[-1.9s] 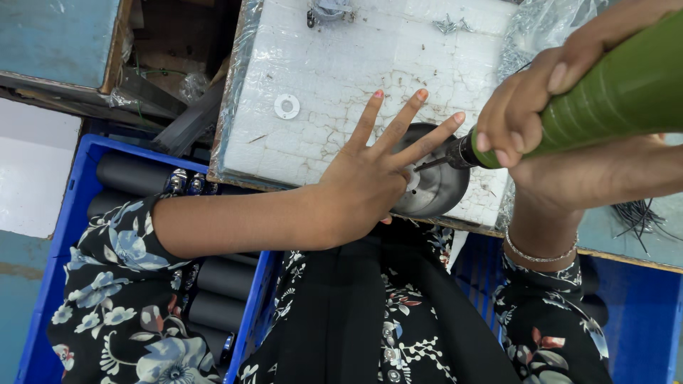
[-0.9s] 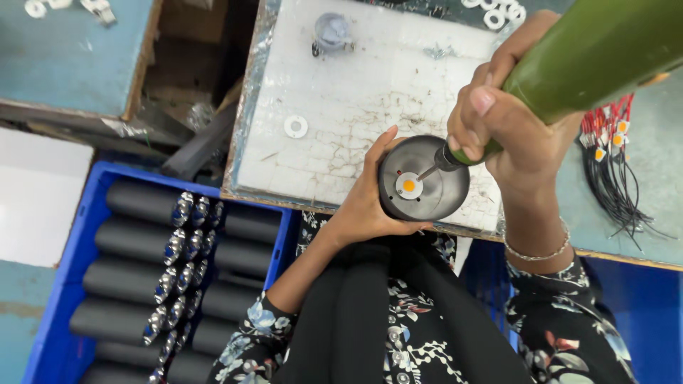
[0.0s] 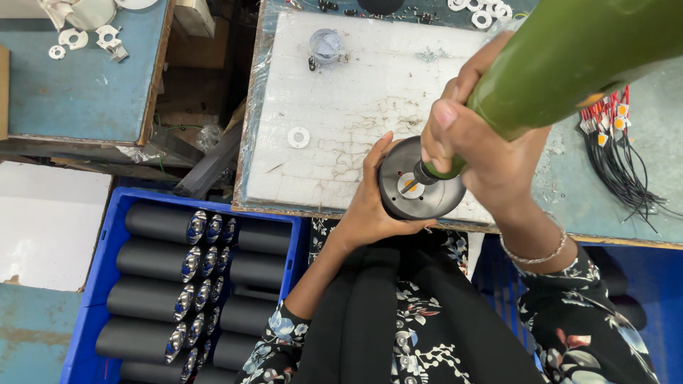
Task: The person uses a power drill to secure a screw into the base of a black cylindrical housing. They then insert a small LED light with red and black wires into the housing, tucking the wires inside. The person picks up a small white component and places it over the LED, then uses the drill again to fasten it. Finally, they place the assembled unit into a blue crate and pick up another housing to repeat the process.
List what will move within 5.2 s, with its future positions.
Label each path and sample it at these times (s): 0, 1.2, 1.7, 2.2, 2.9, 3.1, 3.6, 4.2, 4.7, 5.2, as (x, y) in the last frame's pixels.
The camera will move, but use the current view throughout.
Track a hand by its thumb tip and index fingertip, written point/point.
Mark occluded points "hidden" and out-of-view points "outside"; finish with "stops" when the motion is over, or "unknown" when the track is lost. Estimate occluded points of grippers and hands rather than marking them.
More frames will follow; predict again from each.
black cylindrical housing: (420, 179) (428, 198) (422, 220) outside outside outside outside stops
left hand: (431, 226)/(386, 135) (423, 230)/(379, 147) (408, 245)/(378, 147) (539, 251)/(541, 194) (437, 231)/(456, 196) (439, 226)/(457, 194) (494, 233)/(523, 200) (530, 222)/(540, 198) stops

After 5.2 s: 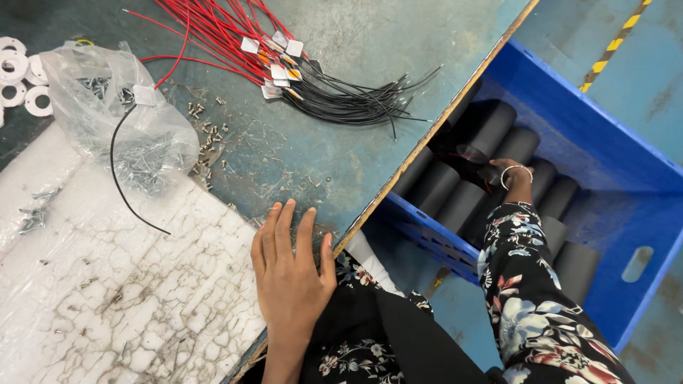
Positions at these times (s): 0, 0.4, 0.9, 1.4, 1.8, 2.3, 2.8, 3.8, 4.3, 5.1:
black cylindrical housing: (507, 207) (507, 207) (507, 207) (504, 201) (522, 188) (543, 173) (543, 165) (533, 166) stops
black cylindrical housing: (551, 235) (551, 235) (551, 235) (551, 235) (551, 235) (551, 235) (551, 235) (551, 235) (535, 238) (566, 200)
right hand: (488, 155)/(529, 167) (483, 147)/(523, 154) (505, 211)/(536, 229) (505, 227)/(534, 206) (541, 203)/(547, 200) (554, 179)/(562, 178) (521, 169)/(565, 177) (510, 186)/(539, 175) (540, 220)/(558, 212) (560, 184)/(566, 197)

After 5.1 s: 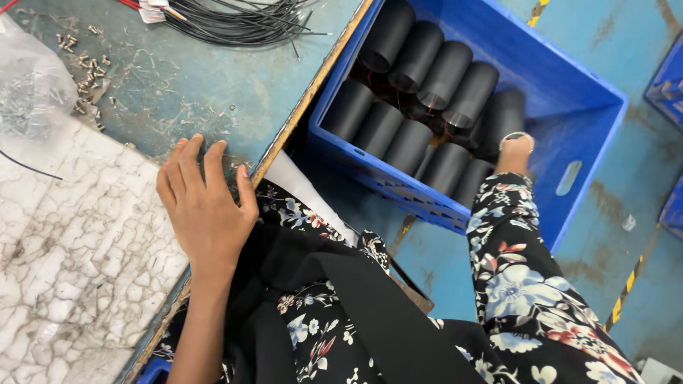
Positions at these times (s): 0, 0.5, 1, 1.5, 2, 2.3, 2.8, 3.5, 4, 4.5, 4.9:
black cylindrical housing: (512, 176) (512, 176) (507, 172) (508, 130) (505, 140) (512, 126) stops
black cylindrical housing: (502, 119) (489, 103) stops
black cylindrical housing: hidden hidden hidden hidden hidden hidden outside outside (58, 126) outside outside
left hand: (240, 170)/(219, 146) (234, 164)/(216, 141) (237, 153)/(218, 133) (238, 153)/(216, 132) (240, 166)/(216, 146) (243, 181)/(216, 160) (213, 228)/(205, 216) (113, 211)/(122, 206) (118, 249)/outside (123, 256)/outside (112, 288)/outside
right hand: (504, 114)/(511, 127) (516, 145)/(531, 156) (488, 193)/(502, 200) (530, 119)/(522, 132) (503, 131)/(500, 136) (476, 108)/(473, 98) (321, 87)/(325, 91) outside (147, 55)/(108, 56) (102, 168)/(76, 147) outside

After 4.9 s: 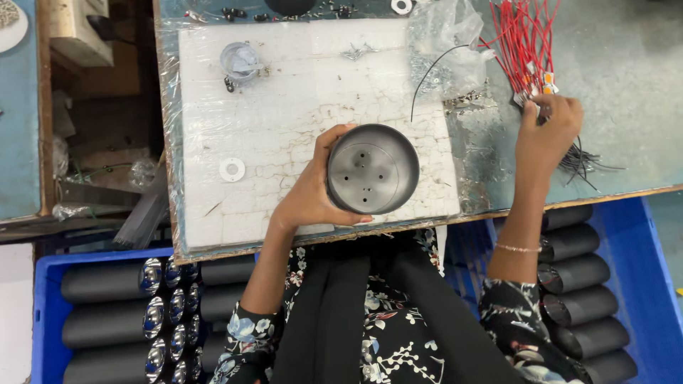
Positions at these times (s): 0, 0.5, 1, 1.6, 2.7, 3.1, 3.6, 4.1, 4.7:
black cylindrical housing: (372, 170) (374, 171) (355, 173) stops
LED with red and black wires: (482, 49) (499, 58) (462, 137) (357, 194) (390, 138) (389, 141) (380, 150) (370, 169) (366, 178)
left hand: (366, 219)/(349, 126) (361, 221)/(354, 129) (397, 154)/(391, 92) (275, 182)/(263, 169) (338, 134)/(329, 127) (341, 135)/(334, 126) (341, 139)/(334, 130) (348, 139)/(343, 130) (352, 142)/(347, 135)
right hand: (529, 107)/(536, 101) (497, 51)/(490, 47) (495, 96)/(498, 92) (508, 157)/(512, 147) (399, 160)/(402, 144) (403, 159)/(405, 141) (401, 165)/(405, 149) (399, 171)/(420, 156) (399, 171)/(411, 151)

